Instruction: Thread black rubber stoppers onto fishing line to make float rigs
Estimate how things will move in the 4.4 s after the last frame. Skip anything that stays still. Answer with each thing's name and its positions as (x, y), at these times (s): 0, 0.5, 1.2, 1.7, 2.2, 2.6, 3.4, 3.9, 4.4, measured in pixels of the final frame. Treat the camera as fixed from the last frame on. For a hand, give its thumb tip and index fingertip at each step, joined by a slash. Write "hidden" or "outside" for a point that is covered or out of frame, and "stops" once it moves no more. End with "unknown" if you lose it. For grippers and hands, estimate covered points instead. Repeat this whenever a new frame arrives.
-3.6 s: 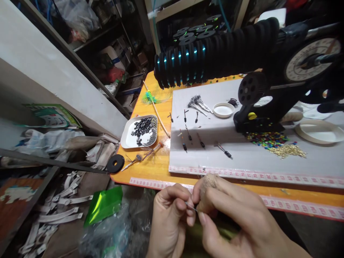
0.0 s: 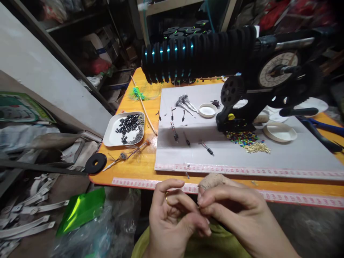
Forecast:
fishing line rig with black stoppers: (176, 138) (174, 136) (169, 136) (173, 143) (169, 145) (171, 145) (173, 145) (176, 142) (184, 143)
small gold fitting: (199, 207) (196, 214) hidden hidden hidden hidden hidden hidden hidden
left hand: (207, 216)/(181, 186) (206, 224)/(177, 188) (192, 204)/(195, 203) (185, 189)/(188, 188) (184, 195)/(177, 178) (189, 198)/(183, 178) (191, 198)/(199, 186) (176, 177)/(177, 176) (200, 177)/(215, 159)
right hand: (198, 204)/(200, 211) (205, 211)/(199, 219) (210, 211)/(206, 221) (193, 184)/(192, 180) (189, 182)/(196, 182) (188, 179)/(193, 180) (188, 182)/(198, 183) (204, 183)/(200, 180) (220, 183)/(222, 179)

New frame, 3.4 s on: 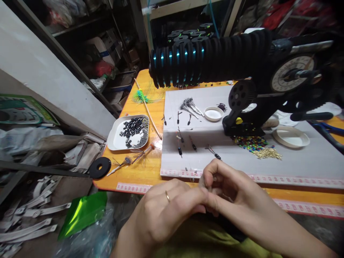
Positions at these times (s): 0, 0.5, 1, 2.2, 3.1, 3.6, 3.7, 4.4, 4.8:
fishing line rig with black stoppers: (180, 151) (184, 148) (193, 150) (172, 151) (174, 156) (172, 155) (173, 155) (177, 152) (175, 152)
left hand: (201, 209)/(212, 197) (184, 185)/(188, 187) (210, 186)/(231, 170) (178, 175)/(185, 180) (189, 175)/(199, 177) (183, 177)/(189, 181) (183, 177)/(189, 180) (191, 173)/(197, 181) (188, 173)/(191, 179)
right hand: (198, 191)/(208, 192) (214, 192)/(212, 190) (232, 193)/(237, 190) (215, 182)/(205, 184) (214, 182)/(205, 184) (220, 182)/(232, 179) (222, 182)/(234, 179) (215, 180)/(215, 186) (205, 173)/(197, 172)

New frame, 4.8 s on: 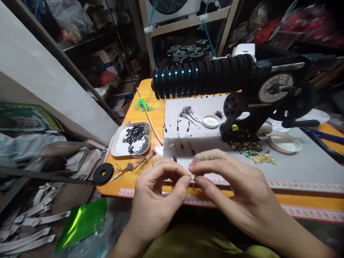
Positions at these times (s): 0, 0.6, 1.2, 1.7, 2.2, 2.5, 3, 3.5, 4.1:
fishing line rig with black stoppers: (175, 158) (170, 159) (175, 160) (174, 160) (172, 156) (175, 155) (182, 156) (172, 159) (181, 149)
left hand: (187, 178)/(190, 183) (183, 178)/(188, 180) (183, 182)/(184, 184) (181, 185)/(185, 185) (185, 187)/(191, 183) (184, 187)/(188, 186) (189, 189)/(190, 192) (184, 187)/(185, 188) (171, 187)/(179, 182)
right hand: (202, 177)/(195, 175) (197, 179)/(197, 188) (195, 177)/(186, 176) (199, 177)/(196, 181) (201, 181)/(198, 186) (199, 181)/(194, 186) (192, 184)/(198, 196) (200, 184)/(187, 185) (188, 182)/(186, 186)

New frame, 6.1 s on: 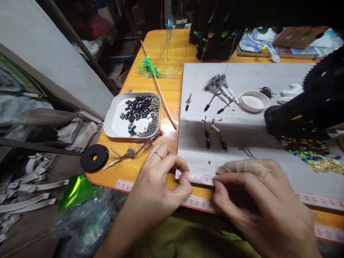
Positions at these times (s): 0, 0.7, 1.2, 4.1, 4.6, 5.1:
fishing line rig with black stoppers: (208, 143) (208, 142) (233, 158) (238, 170) (229, 167) (219, 166)
left hand: (180, 173)/(186, 176) (187, 192)/(200, 203) (230, 220)/(247, 210) (247, 215)/outside (232, 208)/(284, 256) (237, 244)/outside
right hand: (217, 178)/(219, 184) (236, 192)/(237, 196) (284, 244)/(267, 241) outside unknown

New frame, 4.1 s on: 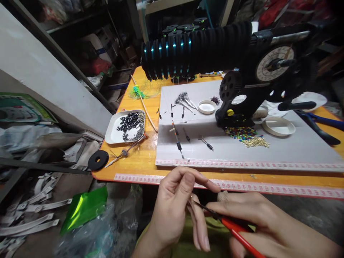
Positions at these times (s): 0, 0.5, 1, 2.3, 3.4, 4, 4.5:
red-handled scissors: (232, 226) (297, 194) outside stops
fishing line rig with black stoppers: (179, 145) (177, 146) (173, 147) (170, 129) (155, 143) hidden hidden
left hand: (186, 170)/(205, 181) (181, 169)/(199, 183) (184, 188)/(199, 196) (171, 176)/(182, 179) unknown

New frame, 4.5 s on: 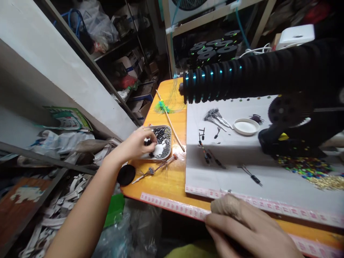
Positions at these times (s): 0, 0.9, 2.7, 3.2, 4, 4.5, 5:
small metal swivel: (156, 143) (214, 245) hidden hidden hidden hidden hidden
small gold fitting: hidden hidden (325, 185) (307, 207) (264, 256) (250, 255) outside
left hand: (153, 143)/(155, 145) (197, 223)/(203, 231) unknown
right hand: (216, 220)/(204, 225) (226, 246)/outside (340, 212)/(330, 184) (318, 221)/(307, 193) outside outside/(259, 248) outside

